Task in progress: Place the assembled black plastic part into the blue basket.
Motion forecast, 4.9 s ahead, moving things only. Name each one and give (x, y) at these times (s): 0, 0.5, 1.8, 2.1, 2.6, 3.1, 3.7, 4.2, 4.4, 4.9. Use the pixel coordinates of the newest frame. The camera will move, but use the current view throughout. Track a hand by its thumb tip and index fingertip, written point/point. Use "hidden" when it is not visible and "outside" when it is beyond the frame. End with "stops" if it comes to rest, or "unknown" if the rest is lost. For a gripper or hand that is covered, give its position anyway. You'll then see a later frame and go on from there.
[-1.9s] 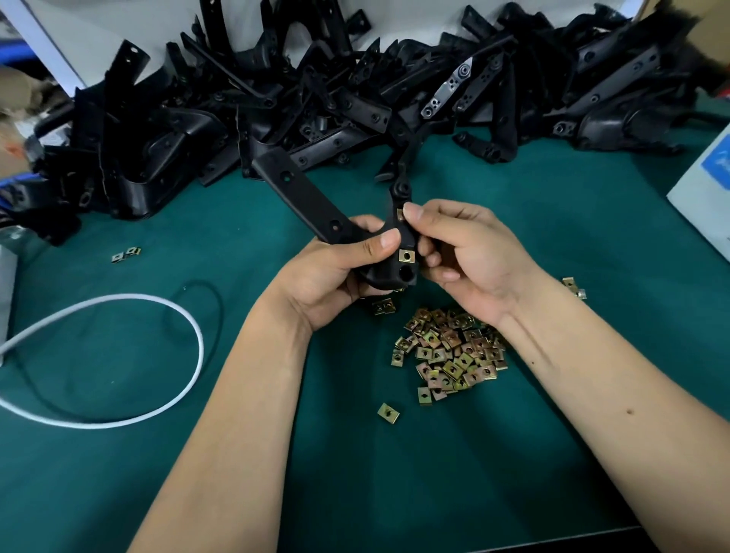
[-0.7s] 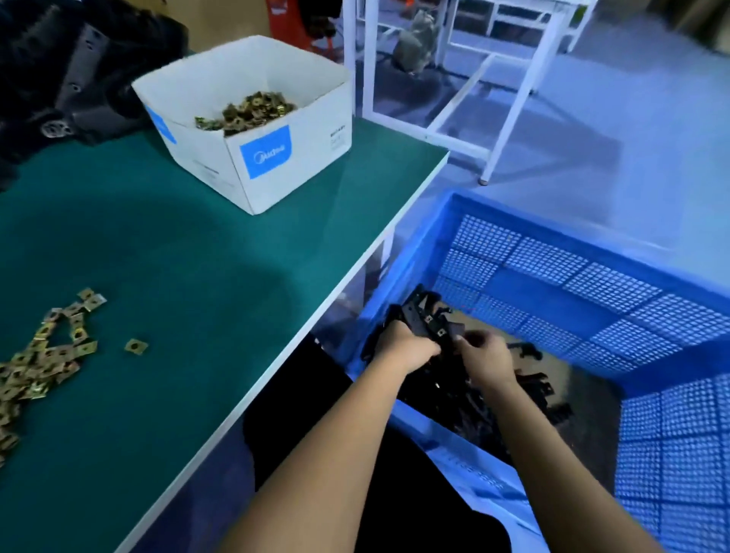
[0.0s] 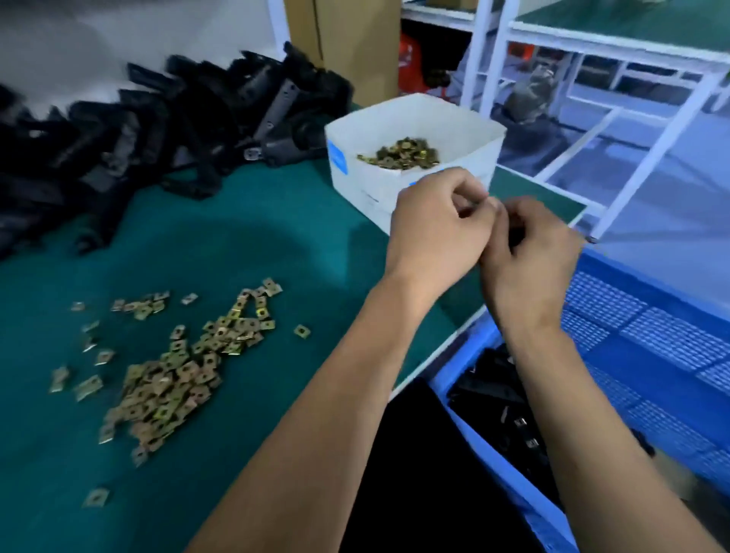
black plastic bracket: hidden hidden outside outside outside outside outside outside outside (18, 338)
small brass metal clip: (97, 497) (97, 497) (97, 497) (97, 497) (97, 497) (97, 497) (55, 390) (24, 310) (72, 291) (86, 307)
left hand: (483, 207)/(485, 208) outside outside outside outside (6, 323)/outside (4, 305)/outside (20, 313)/(5, 346) (54, 325)/outside (62, 331)/(57, 328)
right hand: (500, 207)/(490, 229) outside outside outside outside outside (64, 541)/(72, 495) (24, 316)/(19, 314) (74, 292)/(42, 285) (77, 310)/(73, 296)

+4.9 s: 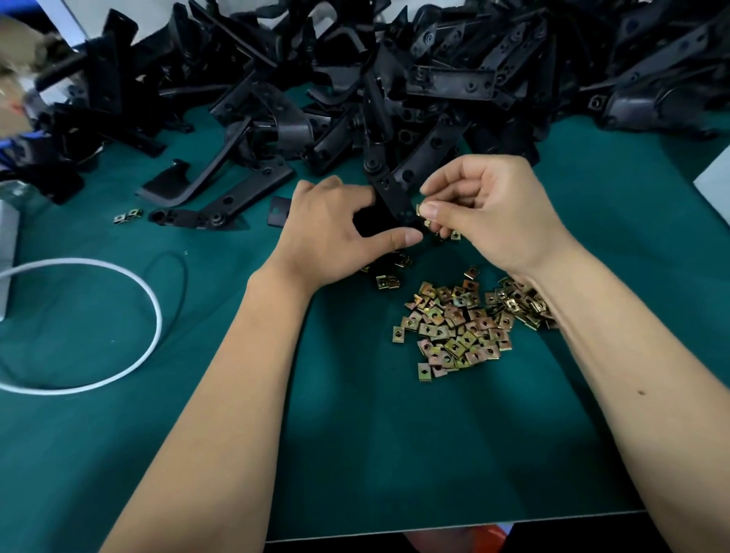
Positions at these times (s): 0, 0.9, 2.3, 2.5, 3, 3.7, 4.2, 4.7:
black plastic bracket: (374, 213) (387, 210) (390, 206) (392, 198) (380, 195) (397, 209) stops
small brass metal clip: (421, 210) (429, 205) (417, 197) (419, 188) (420, 194) (441, 218) (445, 223) (444, 216)
small brass metal clip: hidden hidden hidden (487, 242) (468, 219) (438, 183) (431, 188) (422, 185)
left hand: (418, 226)/(389, 217) (430, 222)/(383, 216) (429, 206)/(373, 219) (424, 191)/(376, 219) (408, 184)/(380, 187) (429, 200)/(395, 165) (435, 206)/(404, 134) (429, 201)/(394, 136)
right hand: (423, 210)/(426, 197) (423, 200)/(439, 184) (427, 189)/(413, 191) (493, 155)/(470, 164) (465, 243)/(481, 244) (447, 174)/(443, 166) (435, 179)/(434, 173) (443, 163)/(427, 172)

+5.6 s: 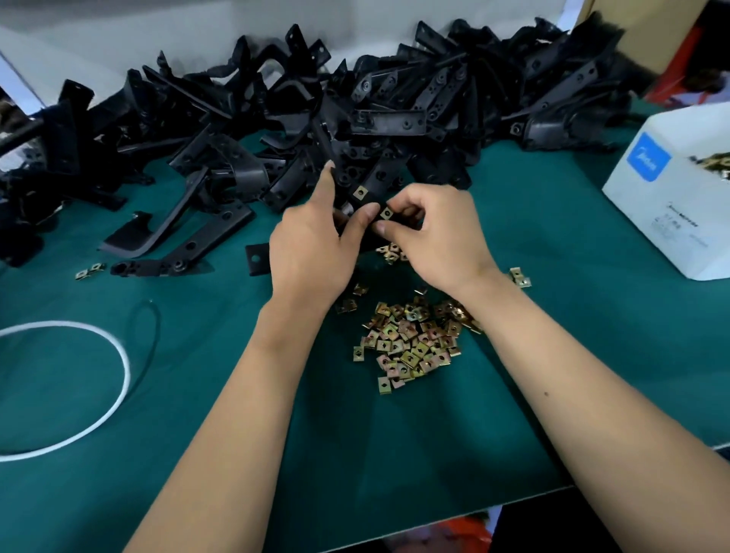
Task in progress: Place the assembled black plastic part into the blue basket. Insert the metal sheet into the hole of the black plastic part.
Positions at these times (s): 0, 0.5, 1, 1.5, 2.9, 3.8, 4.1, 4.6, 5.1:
black plastic bracket: (354, 219) outside outside hidden hidden hidden hidden hidden hidden
black plastic bracket: (194, 247) hidden hidden hidden (167, 260) (196, 235) (245, 234) (258, 241) (272, 241)
left hand: (369, 197)/(321, 150) outside outside outside (226, 218)/(219, 208) (194, 214)/(188, 230) (267, 220)/(247, 216) (298, 228)/(272, 215) (310, 232)/(284, 213)
right hand: (374, 223)/(385, 209) outside outside outside (326, 262)/(319, 248) (333, 274)/(334, 274) (341, 345)/(330, 325) (325, 287)/(333, 282) (353, 220)/(344, 216)

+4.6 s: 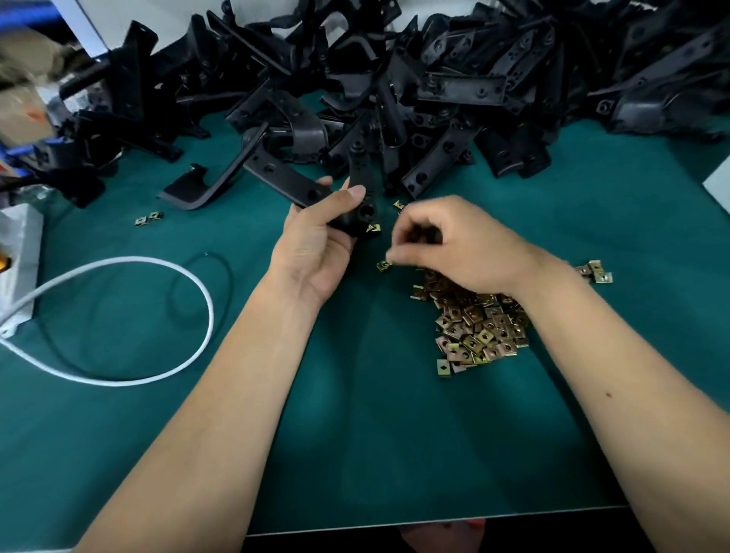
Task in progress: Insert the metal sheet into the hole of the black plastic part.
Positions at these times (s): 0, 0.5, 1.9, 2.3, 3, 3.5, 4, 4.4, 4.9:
black plastic bracket: (325, 202) (341, 203) (342, 202) (341, 202) (348, 198) (306, 198) (332, 201) (338, 199) (344, 200)
small brass metal clip: hidden (417, 189) (399, 204) (397, 205) (393, 217) (352, 201) (376, 220) (379, 223) (385, 227)
small brass metal clip: (384, 265) (384, 265) (384, 265) (384, 265) (384, 265) (399, 232) (414, 198) (410, 190) (408, 192)
left hand: (365, 193)/(338, 177) (379, 197)/(350, 176) (380, 197)/(355, 177) (378, 198)/(351, 177) (389, 212)/(353, 176) (346, 188)/(311, 178) (369, 195)/(346, 177) (371, 194)/(351, 177) (379, 197)/(359, 179)
right hand: (387, 258)/(395, 254) (423, 190)/(414, 185) (405, 207)/(402, 199) (404, 209)/(407, 199) (399, 215)/(411, 196) (371, 256)/(384, 252) (423, 196)/(407, 189) (413, 196)/(412, 179) (410, 198)/(407, 179)

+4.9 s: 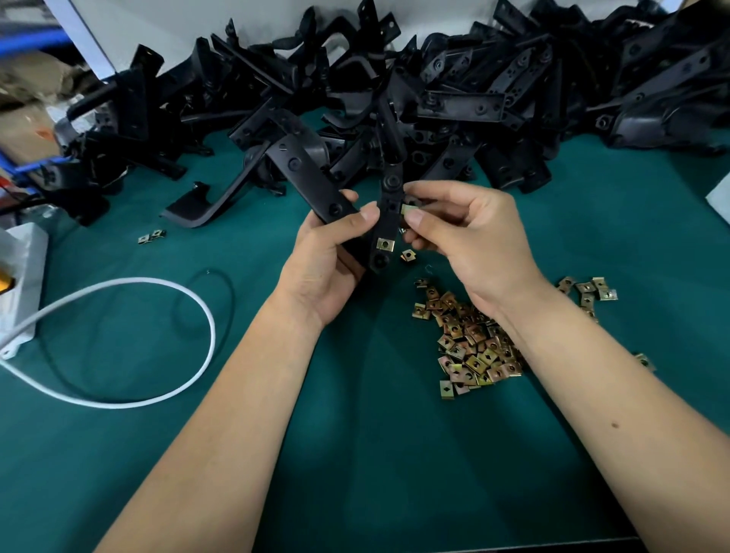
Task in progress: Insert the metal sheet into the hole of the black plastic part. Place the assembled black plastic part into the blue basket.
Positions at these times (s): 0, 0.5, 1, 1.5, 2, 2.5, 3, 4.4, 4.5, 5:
black plastic bracket: (344, 219) (345, 218) (341, 218) (347, 219) (349, 219) (358, 227) (334, 221) outside outside outside
small brass metal clip: (386, 245) (385, 244) (382, 242) (388, 243) (390, 242) (400, 253) (380, 230) hidden hidden hidden
small brass metal clip: (408, 211) (408, 201) (411, 202) (407, 207) (407, 205) (403, 215) (377, 193) hidden hidden hidden
left hand: (380, 216)/(360, 197) (379, 216)/(360, 198) (376, 212)/(357, 198) (381, 215)/(362, 201) (383, 214)/(361, 201) (395, 224)/(368, 205) (370, 206)/(341, 198) outside outside outside
right hand: (411, 217)/(408, 197) (417, 210)/(412, 195) (421, 202)/(413, 208) (415, 208)/(409, 215) (415, 208)/(406, 215) (409, 214)/(409, 230) (386, 229)/(384, 232) outside outside outside

